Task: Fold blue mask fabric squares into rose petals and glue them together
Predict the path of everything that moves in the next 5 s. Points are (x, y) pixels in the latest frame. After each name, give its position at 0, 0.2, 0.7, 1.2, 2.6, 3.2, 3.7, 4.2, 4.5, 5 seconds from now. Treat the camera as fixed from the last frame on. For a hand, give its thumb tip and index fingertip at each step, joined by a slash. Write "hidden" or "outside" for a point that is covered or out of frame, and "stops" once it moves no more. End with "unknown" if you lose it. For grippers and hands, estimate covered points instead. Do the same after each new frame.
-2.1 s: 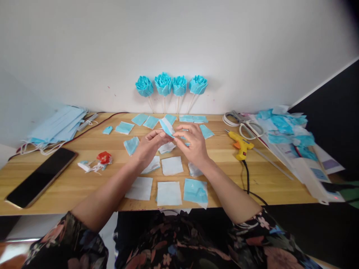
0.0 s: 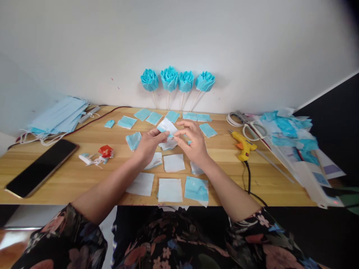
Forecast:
blue and white mask fabric square: (167, 128) (168, 128) (171, 129) (170, 127) (173, 130) (179, 140) (179, 139) (171, 129) (170, 127) (168, 126)
yellow hot glue gun: (243, 146) (243, 146) (243, 146) (243, 146) (243, 146) (243, 146) (243, 146) (243, 146) (243, 143) (247, 131)
left hand: (169, 132)/(168, 133) (171, 133)/(169, 136) (172, 133)/(172, 134) (172, 135)/(170, 140) (172, 134)/(166, 139) (178, 144)/(172, 145) (177, 144)/(171, 146) (168, 134)/(164, 139) (166, 132)/(162, 138) (164, 132)/(161, 137)
right hand: (176, 136)/(175, 137) (176, 136)/(176, 136) (178, 134)/(180, 126) (179, 132)/(179, 119) (182, 130)/(182, 115) (182, 130)/(178, 131) (184, 129)/(179, 129) (245, 130)/(242, 136) (237, 149)/(242, 153) (243, 147)/(242, 140)

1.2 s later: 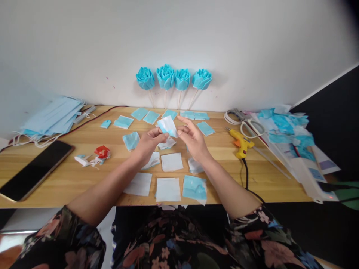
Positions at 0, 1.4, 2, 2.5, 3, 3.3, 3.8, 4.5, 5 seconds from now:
blue and white mask fabric square: (167, 126) (170, 129) (176, 139) (177, 138) (168, 128) (167, 126) (165, 125) stops
yellow hot glue gun: (241, 143) (241, 143) (241, 143) (241, 143) (241, 143) (240, 141) (243, 129) (229, 120) (235, 109)
left hand: (169, 134)/(167, 139) (169, 133)/(163, 139) (175, 143)/(169, 144) (174, 143)/(168, 145) (165, 133)/(161, 138) (163, 132)/(159, 137) stops
right hand: (176, 131)/(176, 118) (179, 129)/(179, 113) (179, 129)/(175, 130) (181, 128)/(176, 128) (242, 128)/(240, 134) (235, 146)/(240, 151) (240, 145)/(239, 138) (232, 137)/(226, 130) (238, 124)/(229, 126)

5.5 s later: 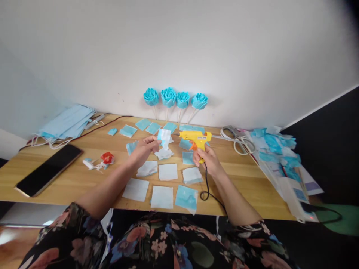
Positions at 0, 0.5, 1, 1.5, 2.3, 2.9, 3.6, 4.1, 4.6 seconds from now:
yellow hot glue gun: (196, 139) (191, 141) (190, 143) stops
right hand: (196, 148)/(195, 152) (192, 151)/(195, 157) (191, 152)/(194, 156) (191, 152)/(193, 157) (192, 152)/(195, 157) (192, 151)/(195, 157) (190, 154)/(194, 160) stops

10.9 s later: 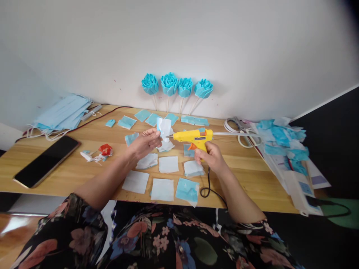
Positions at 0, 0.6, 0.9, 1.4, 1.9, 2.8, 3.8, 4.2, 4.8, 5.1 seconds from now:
blue and white mask fabric square: (164, 128) (165, 128) (162, 126) (167, 132) (166, 138) (164, 140) (164, 142) (164, 138) stops
left hand: (161, 132)/(154, 139) (163, 133)/(154, 141) (161, 131)/(153, 138) (165, 136)/(156, 140) (164, 140)/(163, 142) (161, 141)/(158, 145) (162, 142)/(162, 143) (161, 140)/(161, 142) (162, 140)/(162, 141) (161, 141)/(160, 144)

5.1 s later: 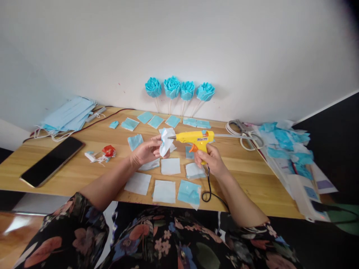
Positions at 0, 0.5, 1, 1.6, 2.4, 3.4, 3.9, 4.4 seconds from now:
blue and white mask fabric square: (167, 140) (167, 140) (167, 142) (166, 142) (166, 129) stops
left hand: (164, 143)/(163, 146) (164, 142)/(165, 143) (164, 142)/(166, 144) (162, 141)/(160, 146) (166, 134)/(159, 139) (164, 131)/(154, 138) (166, 134)/(161, 139) (166, 134)/(159, 139)
right hand: (196, 151)/(199, 158) (203, 150)/(204, 159) (196, 151)/(200, 156) (195, 150)/(199, 157) (196, 147)/(198, 152) (201, 145)/(204, 152) (198, 146)/(199, 150) (195, 149)/(196, 153)

